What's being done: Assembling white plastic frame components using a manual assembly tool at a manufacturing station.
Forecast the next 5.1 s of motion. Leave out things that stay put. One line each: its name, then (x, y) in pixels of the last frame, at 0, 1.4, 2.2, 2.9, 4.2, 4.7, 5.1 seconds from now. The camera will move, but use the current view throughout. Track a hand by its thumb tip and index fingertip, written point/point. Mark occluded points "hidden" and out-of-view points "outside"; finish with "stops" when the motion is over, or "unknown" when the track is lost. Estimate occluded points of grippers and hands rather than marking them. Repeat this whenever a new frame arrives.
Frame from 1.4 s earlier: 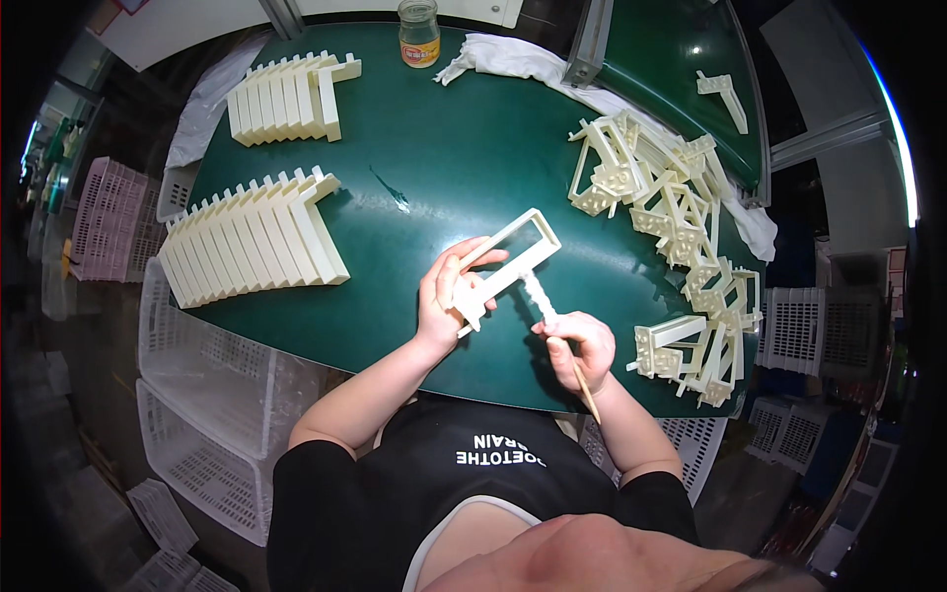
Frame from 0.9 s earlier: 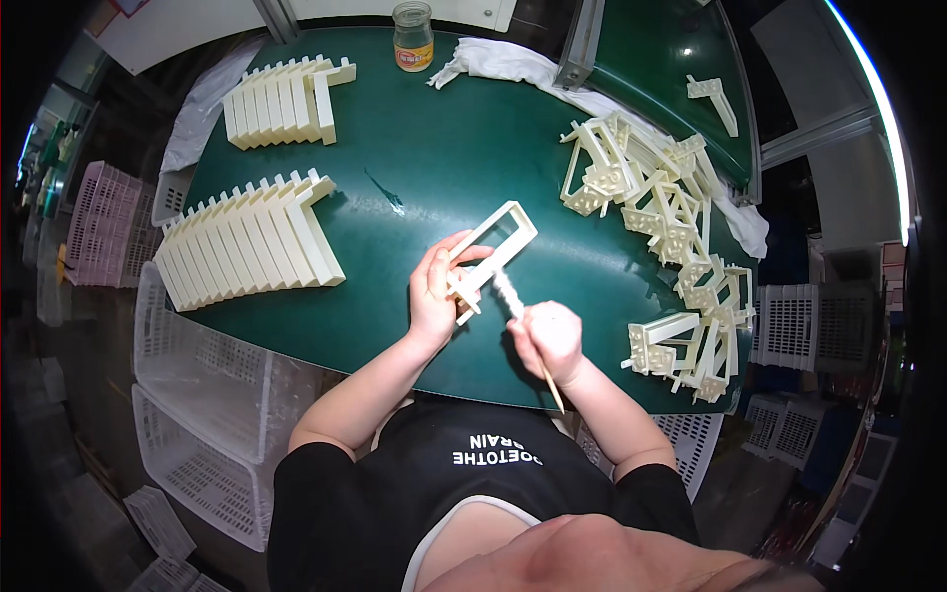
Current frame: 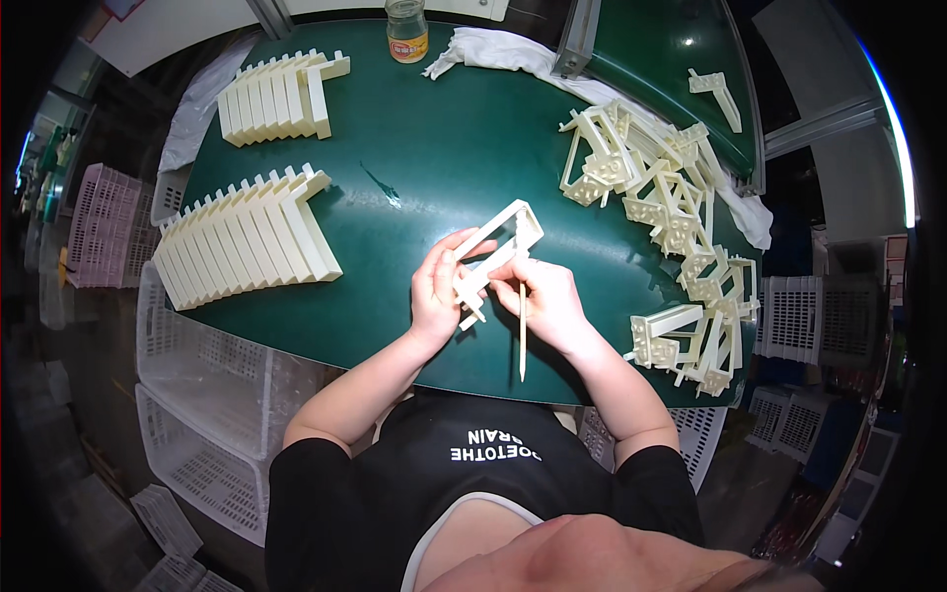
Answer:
wooden stick with cloth-wrapped tip: (522, 300) (551, 313) (589, 281) (602, 323) (549, 333) (562, 342) (615, 326)
white plastic frame: (493, 260) (486, 254) (491, 264) (497, 259) (491, 260) (501, 268) (522, 295)
left hand: (447, 250)/(472, 232) (431, 245)/(465, 229) (439, 238)/(474, 235) (461, 233)/(511, 234) (461, 238)/(501, 230) (479, 260)/(501, 255) (529, 299)/(512, 259)
right hand: (493, 287)/(498, 277) (527, 311)/(510, 300) (533, 293)/(546, 266) (604, 303)/(574, 282) (510, 294)/(512, 314) (545, 308)/(541, 328) (630, 328)/(612, 310)

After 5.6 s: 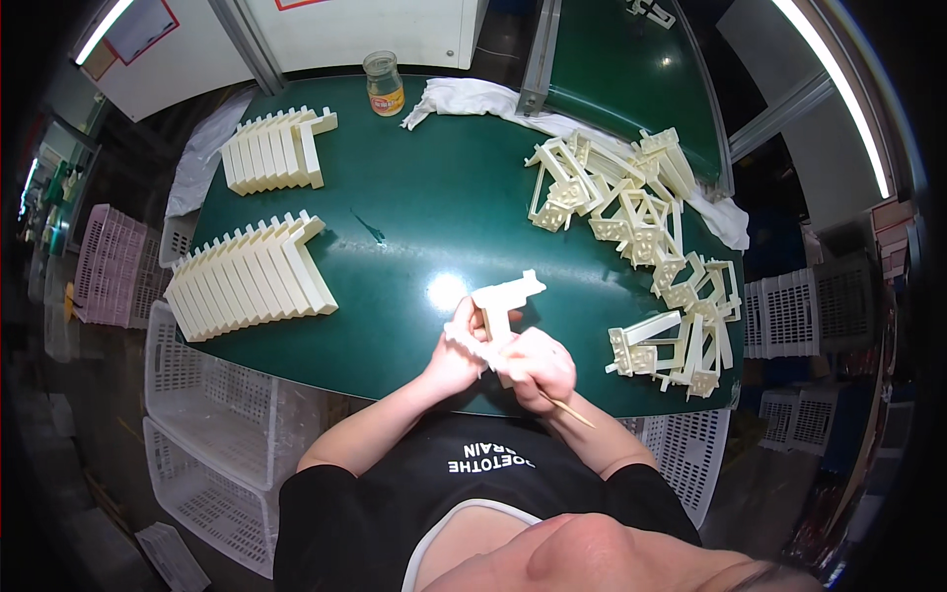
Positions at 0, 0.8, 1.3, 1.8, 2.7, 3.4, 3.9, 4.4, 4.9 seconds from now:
wooden stick with cloth-wrapped tip: (519, 377) (573, 348) (557, 369) (559, 351) (694, 162) (712, 166) (563, 318) (579, 343) (529, 367)
white plastic frame: (500, 318) (493, 330) (457, 307) (448, 302) (204, 169) (249, 158) stops
white plastic frame: (667, 158) (667, 158) (667, 158) (667, 158) (667, 158) (675, 142) (509, 325) (491, 311) (486, 311)
left hand: (507, 339)/(494, 298) (486, 353)/(501, 301) (474, 327)/(474, 319) (465, 315)/(469, 321) (191, 160)/(196, 169) (345, 197)/(361, 163) (493, 287)/(534, 291) (466, 275)/(514, 280) (462, 277)/(511, 280)
right hand: (517, 372)/(512, 367) (591, 344)/(572, 337) (563, 363)/(553, 352) (558, 334)/(544, 337) (679, 163)/(682, 144) (685, 167)/(693, 157) (543, 305)/(547, 310) (577, 328)/(566, 338) (498, 341)/(506, 353)

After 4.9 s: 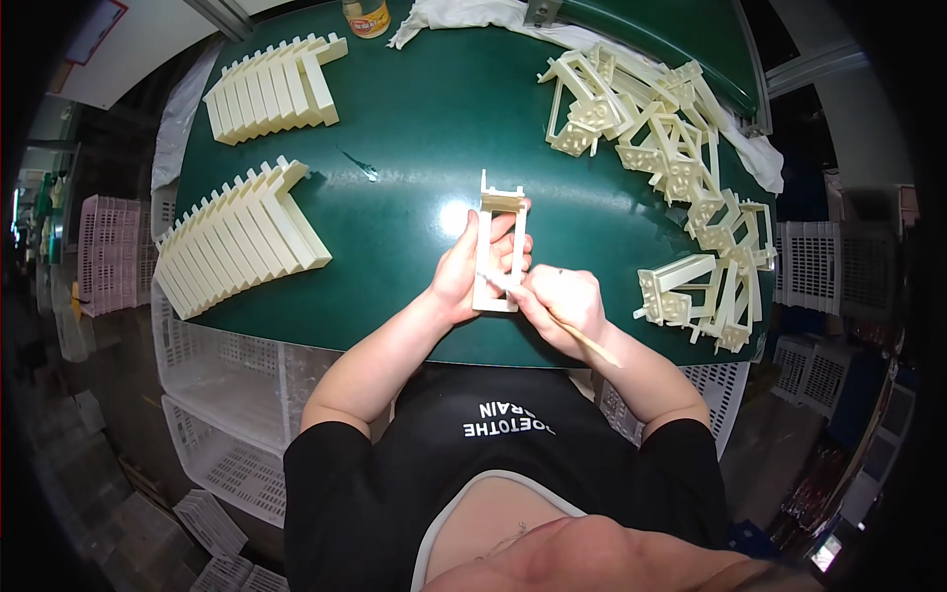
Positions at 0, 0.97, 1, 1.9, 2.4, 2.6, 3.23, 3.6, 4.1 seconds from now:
wooden stick with cloth-wrapped tip: (550, 317) (574, 277) (582, 274) (566, 305) (575, 289) (572, 294) (592, 266) (581, 268) (569, 279)
white plastic frame: (500, 247) (500, 249) (496, 248) (486, 249) (491, 246) (493, 248) (486, 246) (487, 250) (478, 252)
left hand: (471, 210)/(528, 211) (463, 212)/(522, 206) (461, 213)/(519, 205) (447, 215)/(504, 201) (447, 217)/(503, 201) (445, 218)/(503, 199) (442, 222)/(501, 200) (435, 224)/(491, 198) (433, 227)/(487, 199)
right hand: (514, 287)/(524, 299) (528, 260)/(537, 293) (530, 260)/(540, 292) (525, 274)/(527, 304) (540, 262)/(544, 293) (532, 266)/(537, 293) (582, 232)/(553, 281) (576, 231)/(547, 281) (565, 247)/(530, 293)

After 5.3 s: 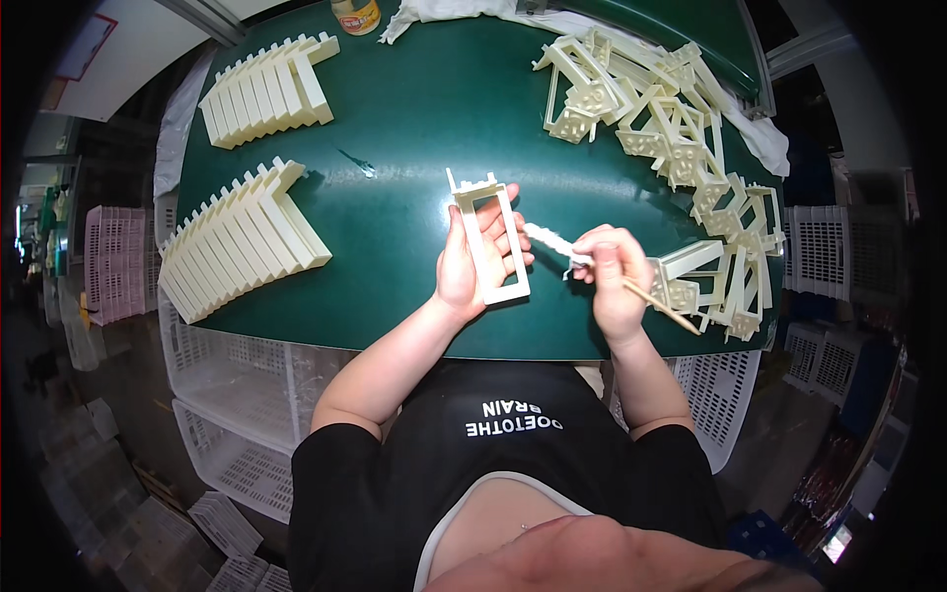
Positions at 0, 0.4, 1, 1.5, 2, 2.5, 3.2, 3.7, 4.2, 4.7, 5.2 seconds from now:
wooden stick with cloth-wrapped tip: (611, 277) (547, 305) (576, 319) (625, 278) (594, 266) (587, 260) (544, 327) (538, 319) (555, 324) (555, 343) (574, 322)
white plastic frame: (491, 240) (489, 244) (501, 239) (520, 250) (508, 251) (505, 260) (521, 233) (500, 224) (506, 235) (513, 245) (513, 240)
left hand: (449, 204)/(513, 191) (455, 209)/(517, 201) (479, 221)/(516, 205) (511, 226)/(529, 220) (484, 212)/(547, 225) (490, 217)/(556, 234) (520, 263)/(476, 214) (499, 261)/(455, 218) (508, 288)/(457, 239) (503, 272)/(460, 234) (514, 268)/(471, 235)
right hand: (602, 242)/(580, 253) (499, 271)/(509, 282) (548, 269)/(551, 287) (617, 269)/(621, 257) (578, 252)/(575, 253) (585, 239)/(566, 254) (533, 316)/(537, 306) (523, 306)/(530, 305) (539, 319)/(546, 314) (542, 325)/(545, 320) (555, 316)/(562, 311)

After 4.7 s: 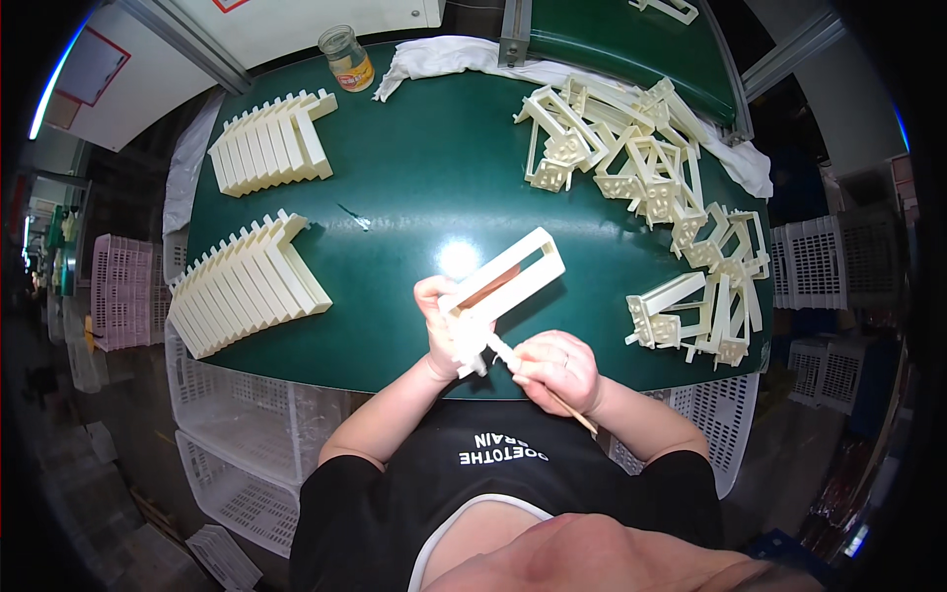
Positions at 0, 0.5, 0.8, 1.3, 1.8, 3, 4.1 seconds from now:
wooden stick with cloth-wrapped tip: (539, 380) (556, 360) (547, 370) (544, 380) (608, 343) (566, 369) (535, 368)
left hand: (488, 317)/(448, 283) (499, 312)/(458, 284) (499, 319)/(455, 291) (494, 318)/(452, 290) (507, 317)/(467, 286) (514, 328)/(472, 304) (476, 275)/(496, 244)
right hand: (526, 365)/(528, 360) (538, 355)/(544, 351) (533, 367)/(537, 360) (535, 371)/(540, 364) (606, 349)/(610, 335) (559, 367)/(553, 376) (529, 365)/(556, 368)

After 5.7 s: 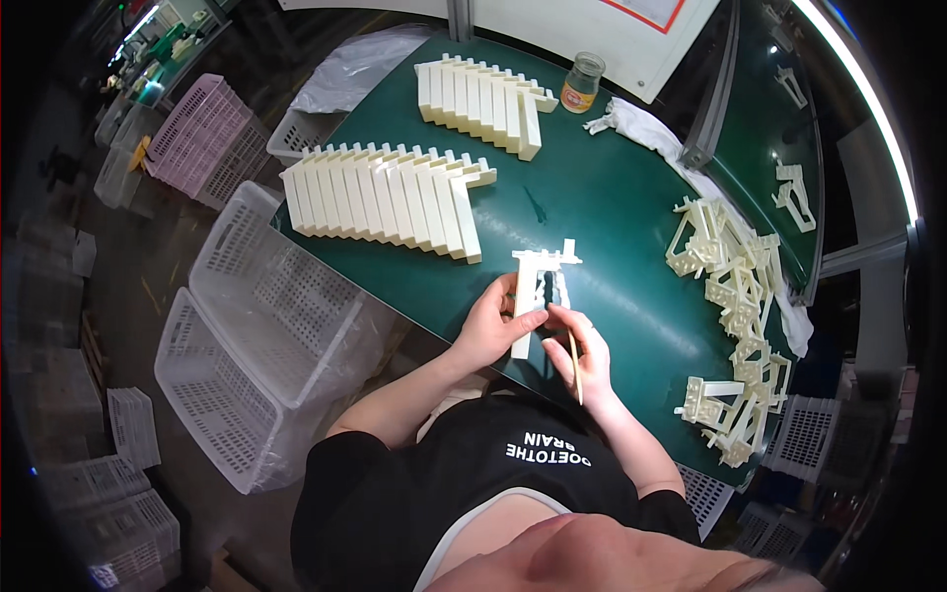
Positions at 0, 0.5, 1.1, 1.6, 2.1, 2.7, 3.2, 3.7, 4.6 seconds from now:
wooden stick with cloth-wrapped tip: (571, 336) (611, 337) (636, 353) (632, 360) (631, 368) (741, 339) (806, 231) (677, 362) (672, 374)
white plastic frame: (531, 293) (272, 188) (289, 184) (396, 81) (287, 96) (313, 190) (323, 194) stops
white plastic frame: (796, 200) (796, 200) (796, 200) (796, 200) (796, 200) (796, 200) (797, 210) (645, 342) (616, 331)
left hand: (541, 314)/(528, 277) (267, 177)/(250, 171) (287, 192)/(272, 182) (397, 86)/(391, 84) (284, 112)/(284, 106) (300, 192)/(288, 166) (584, 328)/(601, 319) (635, 307)/(657, 324) (609, 290)/(639, 312)
right hand: (543, 346)/(555, 309) (596, 335)/(592, 320) (623, 349)/(618, 339) (620, 356)/(615, 346) (616, 365)/(614, 354) (737, 326)/(716, 325) (797, 228)/(801, 232) (661, 349)/(663, 349) (676, 355)/(660, 364)

